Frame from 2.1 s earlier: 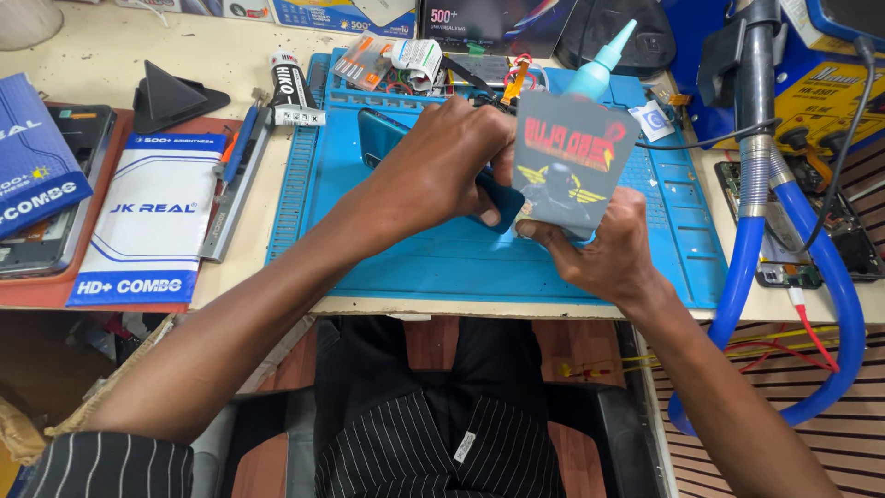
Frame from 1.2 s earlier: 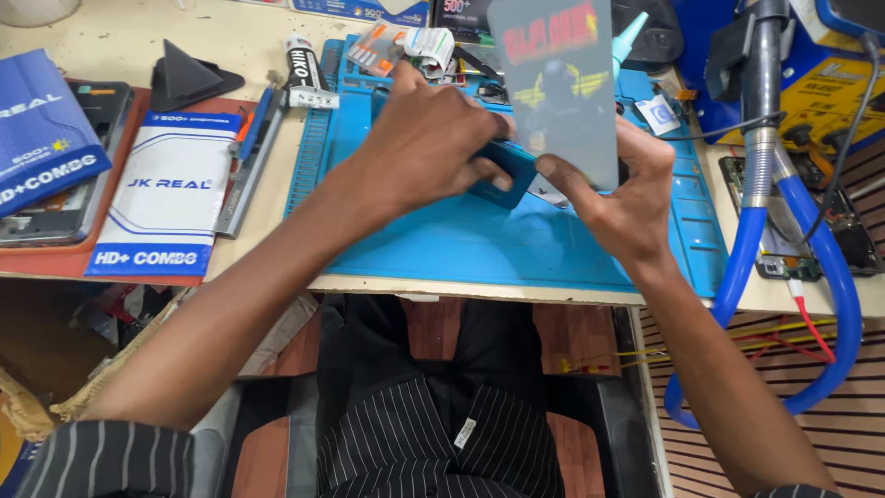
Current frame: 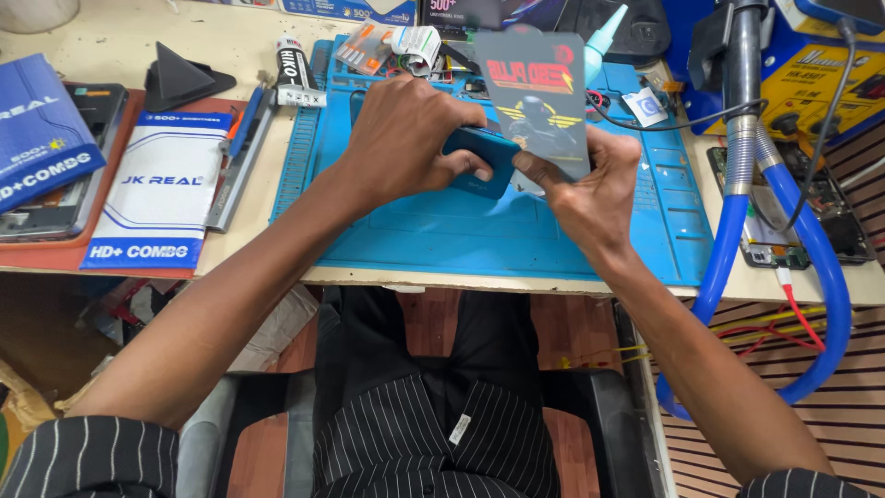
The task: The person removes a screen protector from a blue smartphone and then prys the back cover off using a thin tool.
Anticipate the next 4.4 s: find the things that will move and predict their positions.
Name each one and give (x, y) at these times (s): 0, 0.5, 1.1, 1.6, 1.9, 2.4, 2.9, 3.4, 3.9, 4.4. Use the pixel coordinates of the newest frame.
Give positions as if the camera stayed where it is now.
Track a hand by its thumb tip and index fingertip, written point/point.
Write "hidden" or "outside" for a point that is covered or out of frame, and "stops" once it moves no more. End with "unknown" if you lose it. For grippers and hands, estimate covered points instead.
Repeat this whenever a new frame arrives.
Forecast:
blue Vivo smartphone: (440, 145) (442, 147) (443, 145) (436, 149) (437, 158) (448, 152) (447, 138) (466, 108) (460, 109) (457, 118)
translucent printed screen protector film: (536, 111) (525, 140) (568, 126) (532, 145) (481, 133) (581, 114) (583, 79) (615, 35) (647, 44) (653, 36)
left hand: (489, 175)/(478, 137) (489, 177)/(470, 138) (492, 173)/(477, 123) (490, 174)/(482, 128) (490, 181)/(467, 123) (497, 177)/(476, 128) (475, 197)/(510, 85) (507, 148)/(505, 29) (523, 120)/(448, 50) (479, 129)/(467, 80)
right hand: (518, 160)/(527, 141) (509, 147)/(532, 143) (518, 175)/(529, 156) (522, 149)/(546, 151) (495, 127)/(502, 112) (498, 175)/(536, 123) (515, 146)/(527, 123) (525, 103)/(533, 81) (533, 97)/(546, 83) (515, 100)/(529, 81)

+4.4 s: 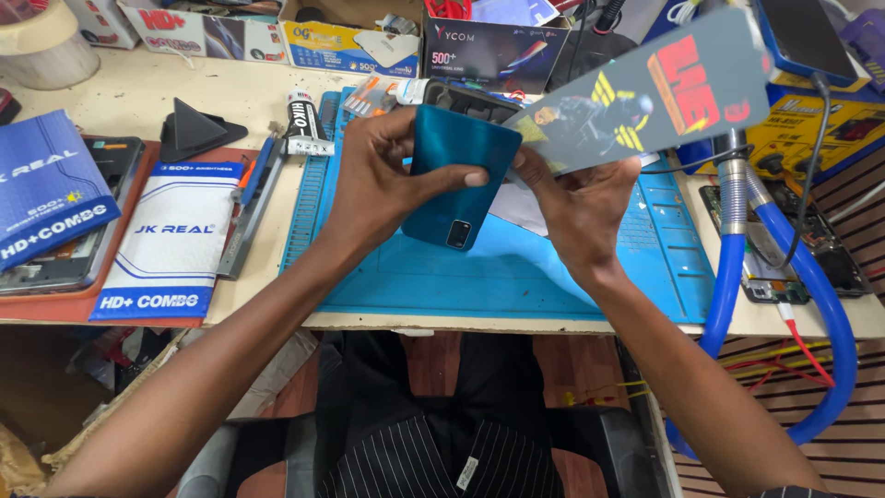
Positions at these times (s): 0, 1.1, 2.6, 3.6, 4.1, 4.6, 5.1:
blue Vivo smartphone: (459, 169) (464, 180) (501, 195) (487, 203) (489, 199) (485, 196) (484, 191)
translucent printed screen protector film: (636, 97) (561, 285) (633, 225) (662, 295) (658, 308) (663, 317) (665, 319)
left hand: (480, 178)/(468, 135) (471, 210)/(457, 173) (443, 190)/(532, 179) (436, 171)/(535, 190) (449, 156)/(489, 161) (440, 156)/(527, 174) (444, 143)/(531, 162)
right hand: (512, 151)/(525, 134) (475, 217)/(523, 147) (493, 229)/(519, 210) (493, 257)/(515, 260) (529, 257)/(515, 270) (545, 261)/(521, 277) (524, 261)/(522, 279)

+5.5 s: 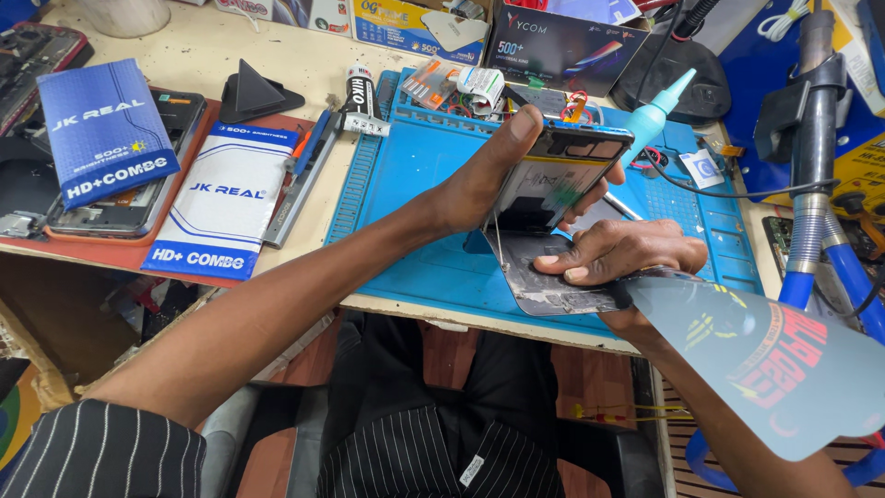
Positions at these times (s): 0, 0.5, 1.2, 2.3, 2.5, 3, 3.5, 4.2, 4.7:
blue Vivo smartphone: (553, 183) (554, 191) (516, 143) (498, 177) (509, 180) (537, 177) (511, 214) (509, 236) (512, 235)
translucent printed screen protector film: (747, 356) (763, 281) (694, 136) (652, 147) (656, 145) (663, 152) (644, 142) (613, 156) (619, 161)
left hand: (522, 113)/(610, 153) (527, 122)/(612, 165) (451, 101)/(504, 84) (501, 164)/(522, 172) (523, 185)/(534, 158) (480, 94)/(556, 107) (485, 92)/(563, 127) (465, 121)/(548, 136) (492, 121)/(563, 146)
right hand: (601, 269)/(581, 286) (564, 243)/(602, 237) (591, 169)/(589, 151) (577, 181)/(572, 144) (575, 178)/(580, 149) (593, 184)/(597, 152) (570, 204)/(585, 158) (562, 212)/(562, 204) (561, 210)/(561, 206)

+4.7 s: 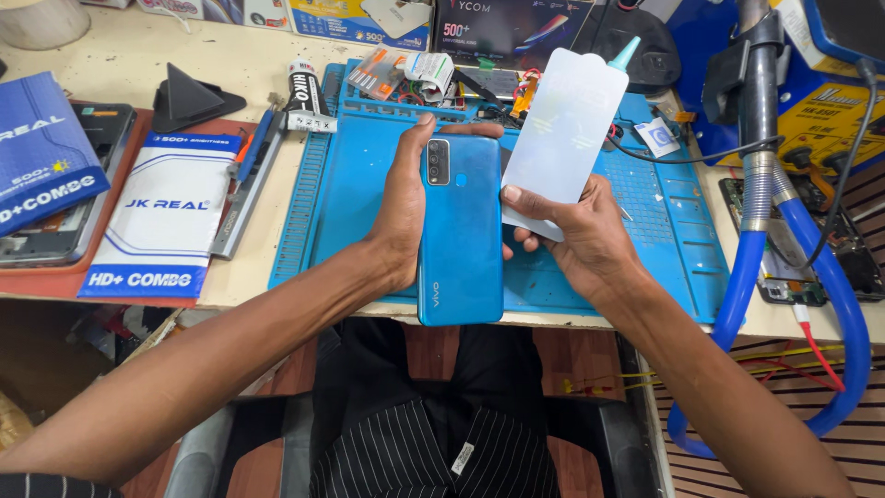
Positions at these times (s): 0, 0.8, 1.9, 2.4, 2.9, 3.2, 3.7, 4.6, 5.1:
blue Vivo smartphone: (460, 230) (461, 231) (450, 239) (455, 235) (453, 231) (458, 233) (457, 248) stops
translucent printed screen protector film: (561, 144) (576, 126) (559, 125) (568, 134) (560, 136) (574, 130) (589, 110) (559, 139) (550, 136)
left hand: (425, 114)/(502, 133) (440, 116)/(508, 141) (489, 170)/(503, 150) (485, 170)/(500, 135) (490, 160)/(488, 148) (498, 169)/(499, 148) (508, 190)/(509, 166) (490, 178)/(495, 168) (474, 165)/(488, 151)
right hand: (509, 199)/(510, 194) (512, 189)/(514, 189) (510, 186)/(511, 180) (505, 196)/(511, 184) (510, 201)/(512, 195) (518, 191)/(518, 184) (530, 173)/(527, 172) (506, 201)/(518, 191) (509, 199)/(511, 199)

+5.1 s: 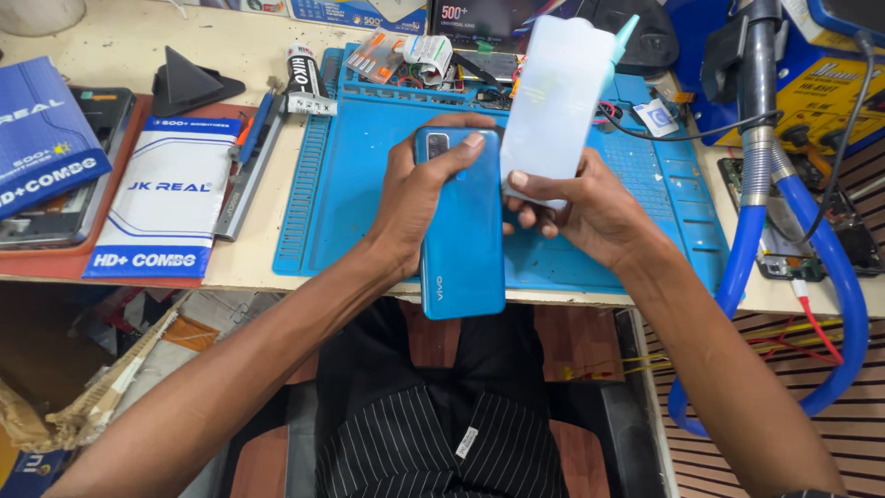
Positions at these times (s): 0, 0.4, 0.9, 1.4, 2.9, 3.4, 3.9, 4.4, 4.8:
blue Vivo smartphone: (460, 223) (466, 221) (462, 224) (440, 231) (450, 219) (447, 230) (435, 239) (449, 227) (432, 236)
translucent printed screen protector film: (556, 112) (563, 114) (579, 102) (580, 100) (570, 113) (563, 110) (550, 104) (562, 128) (563, 124)
left hand: (482, 139)/(495, 126) (494, 143)/(497, 135) (505, 158)/(507, 142) (502, 178)/(505, 171) (501, 152)/(499, 147) (506, 171)/(498, 167) (509, 199)/(503, 183) (496, 149)/(483, 150) (501, 192)/(489, 182)
right hand: (515, 176)/(516, 177) (513, 179)/(519, 179) (521, 174)/(520, 174) (522, 182)/(525, 183) (519, 178)/(521, 184) (524, 177)/(530, 184) (522, 178)/(528, 188) (506, 188)/(517, 196) (511, 188)/(520, 195)

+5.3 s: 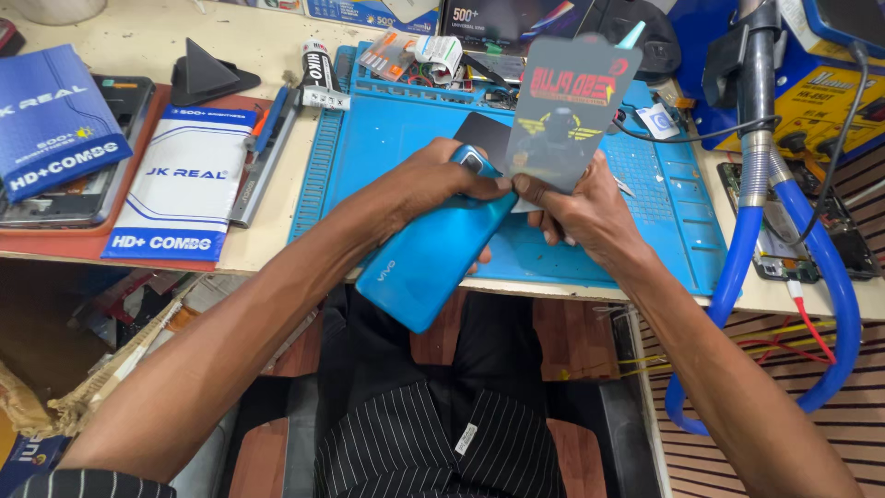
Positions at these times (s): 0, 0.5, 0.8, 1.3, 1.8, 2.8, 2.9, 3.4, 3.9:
blue Vivo smartphone: (436, 238) (462, 207) (449, 220) (440, 232) (442, 229) (455, 209) (456, 210) (458, 220) (458, 219)
translucent printed screen protector film: (570, 122) (558, 113) (555, 109) (555, 125) (549, 137) (545, 110) (546, 112) (552, 95) (548, 97)
left hand: (512, 186)/(507, 186) (510, 139)/(502, 145) (512, 164)/(503, 188) (518, 193)/(507, 197) (521, 191)/(511, 189) (524, 174)/(524, 171) (527, 176)/(525, 171) (539, 200)/(531, 198) (538, 204)/(526, 205)
right hand: (514, 181)/(523, 180) (511, 184)/(519, 184) (520, 173)/(524, 176) (530, 189)/(533, 178) (530, 184)/(526, 173) (533, 154)/(527, 144) (532, 154)/(526, 146) (526, 152)/(526, 137) (527, 150)/(525, 133)

